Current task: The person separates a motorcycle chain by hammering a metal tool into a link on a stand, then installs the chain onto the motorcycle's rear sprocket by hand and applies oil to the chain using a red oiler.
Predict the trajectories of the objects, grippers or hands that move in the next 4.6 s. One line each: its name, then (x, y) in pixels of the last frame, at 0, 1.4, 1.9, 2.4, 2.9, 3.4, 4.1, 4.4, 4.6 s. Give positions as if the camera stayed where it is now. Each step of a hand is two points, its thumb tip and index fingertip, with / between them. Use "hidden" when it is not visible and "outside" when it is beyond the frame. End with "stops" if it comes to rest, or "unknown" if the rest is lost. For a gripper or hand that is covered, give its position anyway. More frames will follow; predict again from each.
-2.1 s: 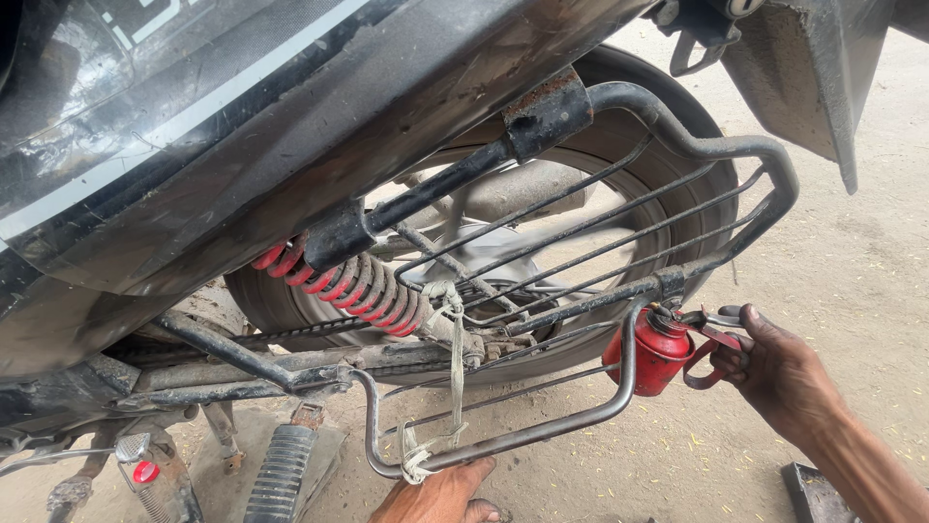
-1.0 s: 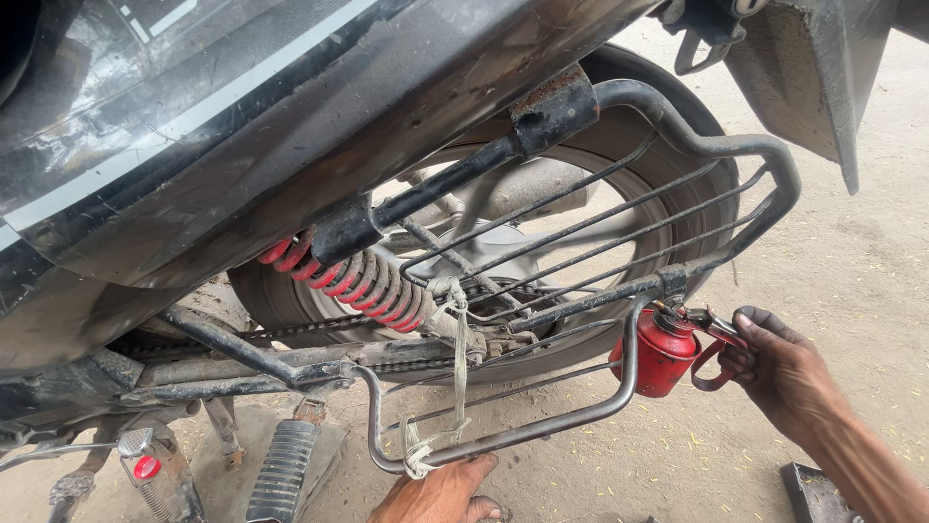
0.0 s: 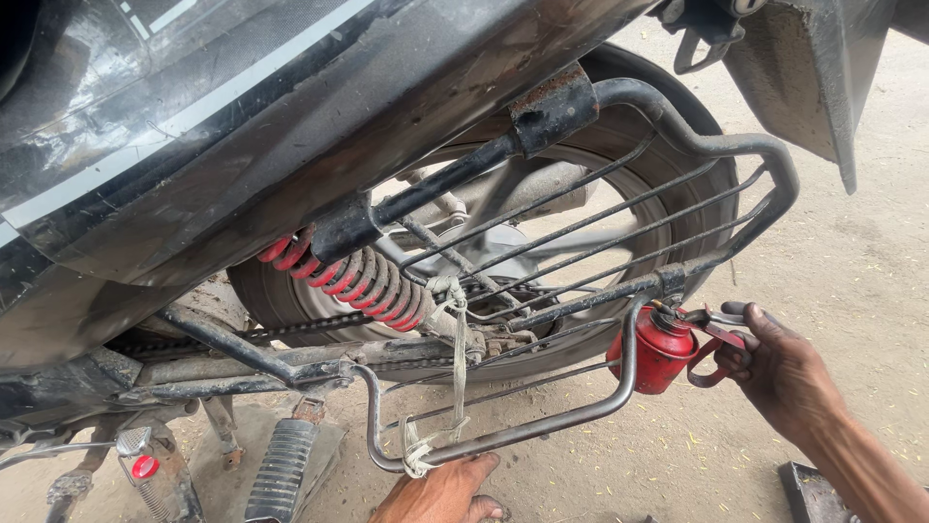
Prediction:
red oil can: (656, 350) (660, 353) (663, 354) (664, 358) (653, 354) (648, 371) (650, 354) stops
motorcycle drive chain: (327, 323) (281, 325) (286, 328) (290, 331) (312, 329) stops
left hand: (499, 517)/(489, 464) (452, 386)/(408, 377) (453, 383)/(437, 388) (449, 376)/(425, 374) outside/(504, 503) outside/(479, 521) outside/(491, 498) outside/(494, 499) outside/(494, 498)
right hand: (749, 313)/(730, 314) (770, 316)/(743, 318) (766, 312)/(738, 315) (760, 318)/(736, 324) (750, 313)/(731, 320) (736, 323)/(722, 330) (751, 314)/(737, 327) (749, 315)/(741, 331) (739, 324)/(735, 325)

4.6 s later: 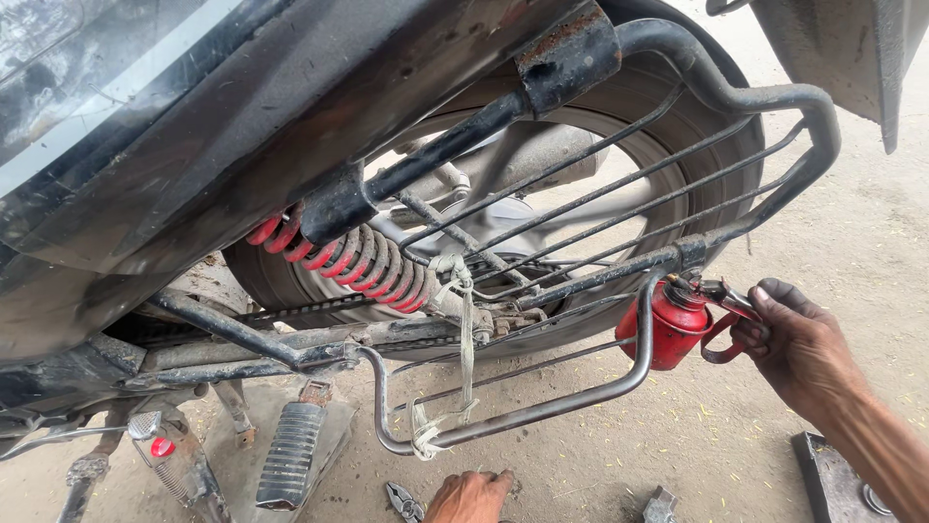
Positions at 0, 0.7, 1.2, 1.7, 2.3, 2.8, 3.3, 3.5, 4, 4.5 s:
left hand: (502, 502)/(507, 471) (501, 499)/(508, 473) (504, 500)/(510, 474) (506, 504)/(510, 474) (507, 507)/(511, 474) (430, 400)/(380, 369) (453, 387)/(415, 373) (441, 367)/(409, 351) (626, 312)/(622, 322) (634, 280)/(642, 287)
right hand: (760, 292)/(755, 292) (774, 282)/(760, 293) (778, 281)/(758, 290) (774, 283)/(759, 291) (754, 292)/(745, 292) (768, 283)/(750, 291) (773, 289)/(751, 291) (769, 288)/(747, 299) (772, 283)/(734, 297) (772, 290)/(743, 314)

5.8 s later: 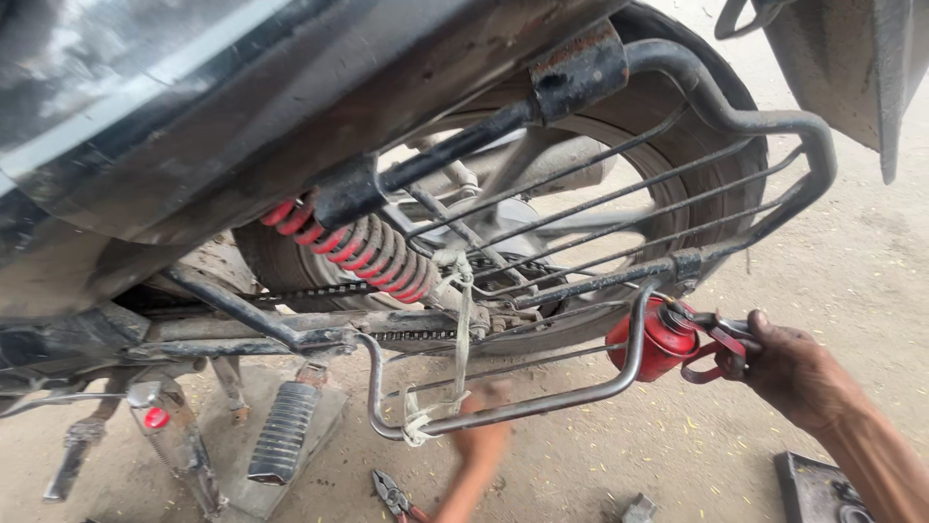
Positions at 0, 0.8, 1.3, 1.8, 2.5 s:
red oil can: (658, 338) (673, 343) (669, 342) (676, 344) (658, 323)
motorcycle drive chain: (322, 291) (341, 293) (337, 286) (338, 284) (344, 277)
left hand: (502, 388)/(500, 392) (446, 354)/(425, 347) (444, 354)/(409, 348) (451, 363)/(438, 356) (513, 444)/(500, 406)
right hand: (755, 321)/(736, 340) (781, 314)/(760, 337) (781, 317)/(767, 345) (786, 322)/(770, 348) (755, 307)/(746, 335)

